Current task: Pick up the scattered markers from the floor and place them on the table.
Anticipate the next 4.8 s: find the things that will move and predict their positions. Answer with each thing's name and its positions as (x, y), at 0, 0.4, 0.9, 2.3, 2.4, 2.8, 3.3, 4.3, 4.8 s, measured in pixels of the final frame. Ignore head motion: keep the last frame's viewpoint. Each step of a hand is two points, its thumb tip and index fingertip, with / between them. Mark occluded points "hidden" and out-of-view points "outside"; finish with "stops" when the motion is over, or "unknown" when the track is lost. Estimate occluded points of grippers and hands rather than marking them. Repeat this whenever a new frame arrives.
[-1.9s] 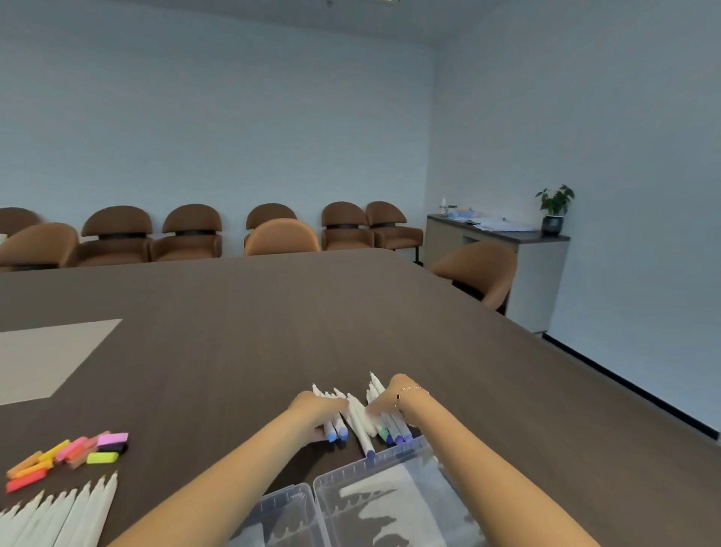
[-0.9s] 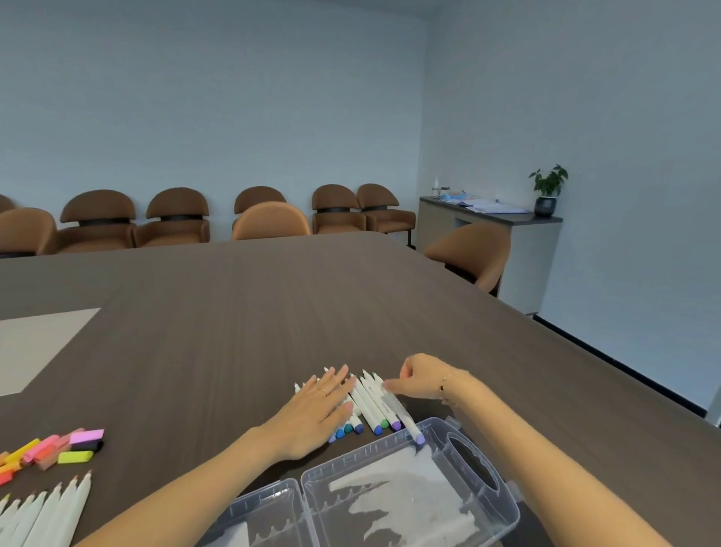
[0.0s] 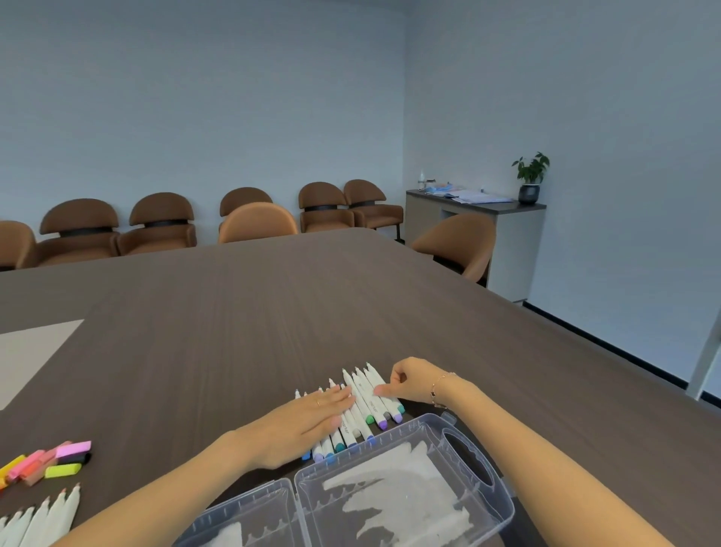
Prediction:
bunch of white markers with blue ends: (329, 429) (331, 435) (337, 435) (339, 426) (339, 428) (344, 432) (344, 432) hidden hidden
bunch of white markers with green and purple ends: (372, 398) (373, 402) (377, 406) (381, 412) (381, 412) (389, 416) (389, 416) hidden hidden
left hand: (342, 418)/(360, 396) (343, 415)/(359, 388) (351, 415)/(360, 380) (361, 427)/(360, 388) (362, 425)/(359, 384) (389, 390)/(388, 356) (681, 437)/(678, 406) outside outside
right hand: (372, 385)/(394, 392) (374, 391)/(400, 400) (384, 409)/(425, 413) (394, 415)/(422, 421) (394, 419)/(423, 427) (462, 446)/(483, 451) outside outside outside

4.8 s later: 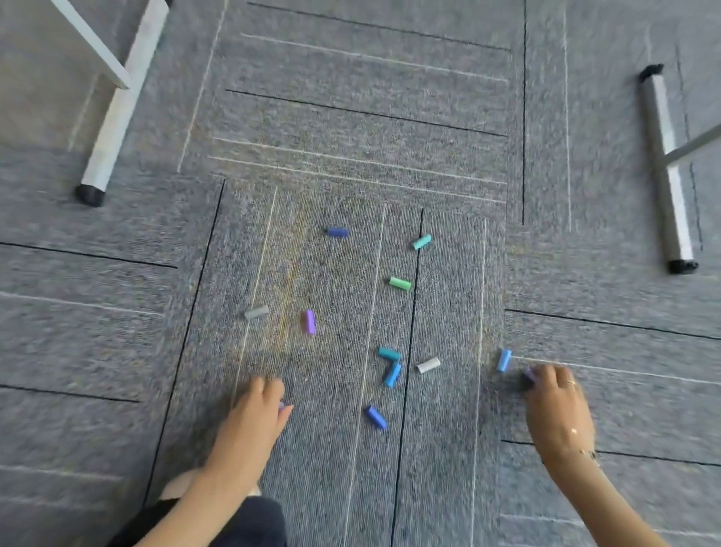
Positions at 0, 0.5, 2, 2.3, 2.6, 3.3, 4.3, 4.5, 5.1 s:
bright blue cap: (393, 374) (393, 374) (393, 374) (393, 374) (413, 387) hidden hidden hidden hidden
dark teal cap: (389, 353) (389, 353) (389, 353) (389, 353) (395, 357) (324, 285) hidden hidden hidden
navy blue cap: (337, 232) (337, 232) (337, 232) (337, 232) (337, 232) (337, 232) (337, 232) (344, 232) (343, 251)
left hand: (292, 424)/(279, 412) (233, 338)/(234, 316) (341, 324)/(335, 343) (365, 307)/(355, 304) (390, 355)/(392, 328) (327, 282)/(329, 293) (323, 224)/(320, 233) (348, 236)/(331, 219) (338, 256)/(328, 250)
right hand: (541, 398)/(539, 386) (497, 343)/(506, 360) (391, 415)/(390, 400) (359, 415)/(367, 400) (391, 433)/(388, 413) (466, 338)/(479, 349) (378, 282)/(385, 269) (401, 284)/(415, 282) (424, 235)/(439, 249)

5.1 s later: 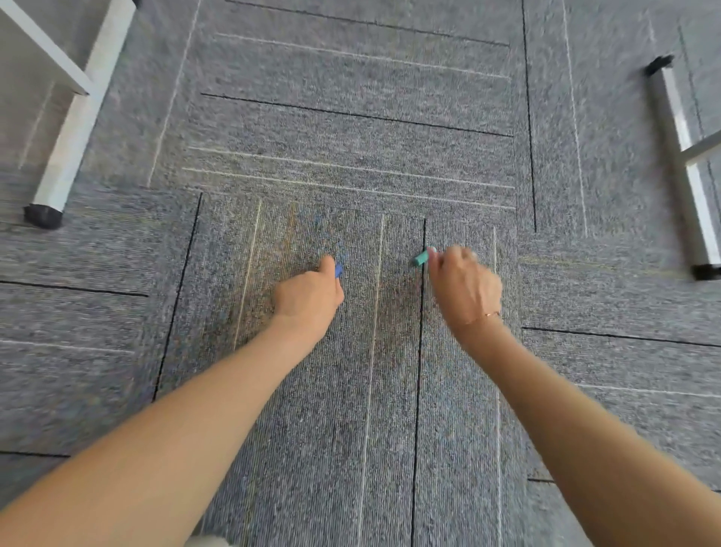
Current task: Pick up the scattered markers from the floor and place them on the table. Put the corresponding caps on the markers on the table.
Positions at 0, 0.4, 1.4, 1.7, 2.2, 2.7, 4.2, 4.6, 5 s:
navy blue cap: (338, 268) (335, 271) outside hidden hidden hidden hidden hidden hidden
left hand: (333, 275)/(322, 268) (331, 275)/(324, 270) outside/(591, 102) unknown
right hand: (429, 248)/(445, 263) (410, 257)/(423, 244) outside unknown

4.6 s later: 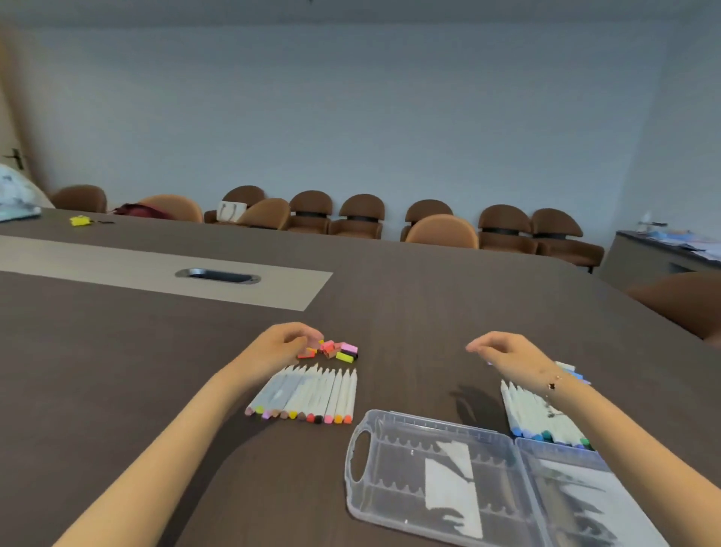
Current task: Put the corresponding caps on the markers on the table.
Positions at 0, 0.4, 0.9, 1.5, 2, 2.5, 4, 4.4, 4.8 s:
white marker with salmon end: (265, 390) (265, 390) (265, 390) (257, 390) (260, 363) (261, 343) (250, 317) (247, 335) (231, 346)
salmon cap: hidden (337, 345) (337, 345) (337, 345) (334, 342) (313, 325) (291, 324) (267, 348) (280, 350)
left hand: (305, 337)/(325, 340) (285, 355)/(297, 353) (266, 343)/(268, 344) (277, 381)/(267, 387) (280, 360)/(277, 369) (285, 344)/(289, 356) (279, 336)/(290, 345) (264, 361)/(247, 377) (288, 376)/(281, 379)
right hand: (473, 345)/(462, 350) (401, 359)/(394, 369) (359, 372)/(368, 386) (349, 329)/(346, 330) (326, 343)/(330, 342) (311, 324)/(313, 327) (299, 323)/(294, 323) (340, 319)/(340, 324) (338, 355)/(341, 355)

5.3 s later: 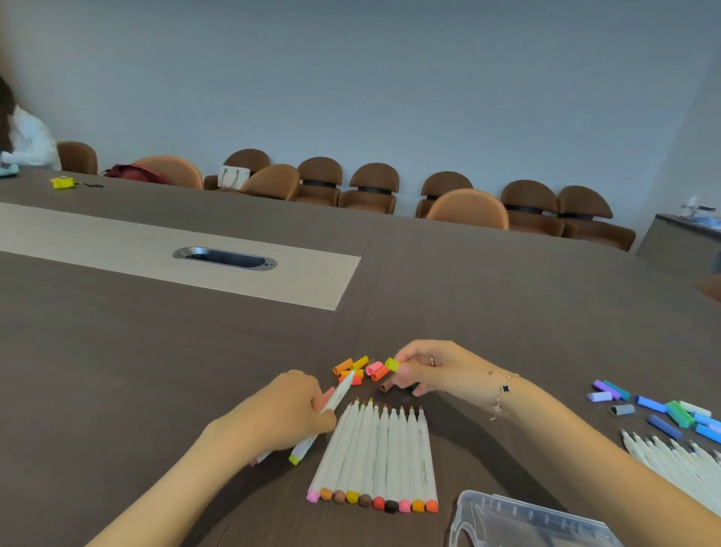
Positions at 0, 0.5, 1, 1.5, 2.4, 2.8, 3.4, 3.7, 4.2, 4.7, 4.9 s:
white marker with lime end: (323, 417) (341, 393) (344, 381) (304, 429) (286, 440) (276, 446) stops
lime cap: (392, 364) (398, 355) (377, 361) (336, 395) (318, 384) stops
white marker with lilac-pink end: (331, 453) (331, 453) (331, 453) (331, 453) (327, 453) (320, 420) (317, 402) (325, 406) (332, 405) (338, 415) (340, 413)
hot pink cap: (374, 368) (374, 368) (374, 368) (374, 368) (374, 368) (374, 367) (400, 355) (395, 358) (385, 354) (379, 371) (380, 362)
left hand: (334, 414)/(319, 417) (353, 385)/(351, 392) (349, 373)/(356, 390) (325, 417)/(297, 406) (351, 433)/(324, 450) (343, 399)/(328, 417) (331, 399)/(334, 405) (338, 407)/(342, 406) (345, 406)/(351, 406) (351, 413)/(359, 413) (353, 409)/(360, 410)
right hand: (393, 365)/(388, 368) (399, 347)/(385, 350) (376, 355)/(364, 358) (419, 361)/(406, 363) (386, 360)/(374, 351) (372, 367)/(369, 363) (395, 352)/(389, 348) (394, 349)/(390, 351) (387, 343)/(377, 345) (380, 355)/(366, 358) (387, 342)/(371, 347)

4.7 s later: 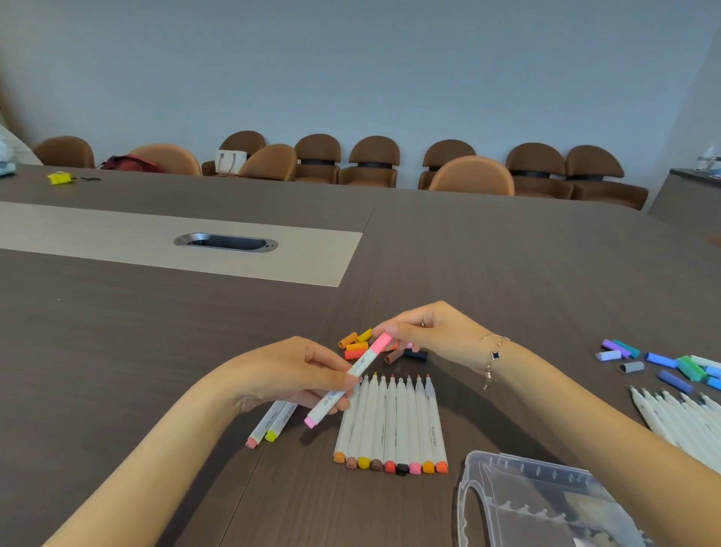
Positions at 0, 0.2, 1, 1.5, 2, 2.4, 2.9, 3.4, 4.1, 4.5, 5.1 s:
white marker with lilac-pink end: (342, 386) (344, 383) (334, 385) (327, 377) (330, 371) (336, 371) (336, 380) (310, 414) (290, 426) stops
hot pink cap: (382, 342) (382, 332) (415, 355) (421, 361) stops
lilac-pink cap: (411, 345) (411, 345) (411, 345) (408, 342) (393, 326) (385, 337) (351, 327) (326, 368) hidden hidden hidden
white marker with orange-tan end: (347, 423) (347, 423) (347, 423) (347, 423) (347, 423) (347, 423) (347, 423) (347, 423) (323, 378) (328, 372) (329, 373)
orange-tan cap: (347, 339) (347, 339) (347, 339) (347, 339) (347, 339) (347, 339) (347, 339) (347, 339) (358, 321) (377, 336) (371, 338)
left hand: (356, 383)/(363, 383) (357, 380)/(364, 380) (348, 383)/(352, 383) (343, 374)/(344, 372) (343, 370)/(347, 367) (351, 371)/(357, 368) (352, 366)/(358, 366) (343, 386)/(324, 376) (339, 363)/(329, 375) (340, 367)/(336, 372) (346, 362)/(355, 373)
right hand: (382, 326)/(368, 330) (388, 312)/(373, 318) (414, 346)/(416, 348) (411, 332)/(401, 327) (388, 325)/(392, 326) (386, 333)/(376, 334) (344, 308)/(338, 319) (403, 319)/(391, 319) (362, 319)/(358, 320) (382, 328)/(370, 331) (374, 330)/(362, 335)

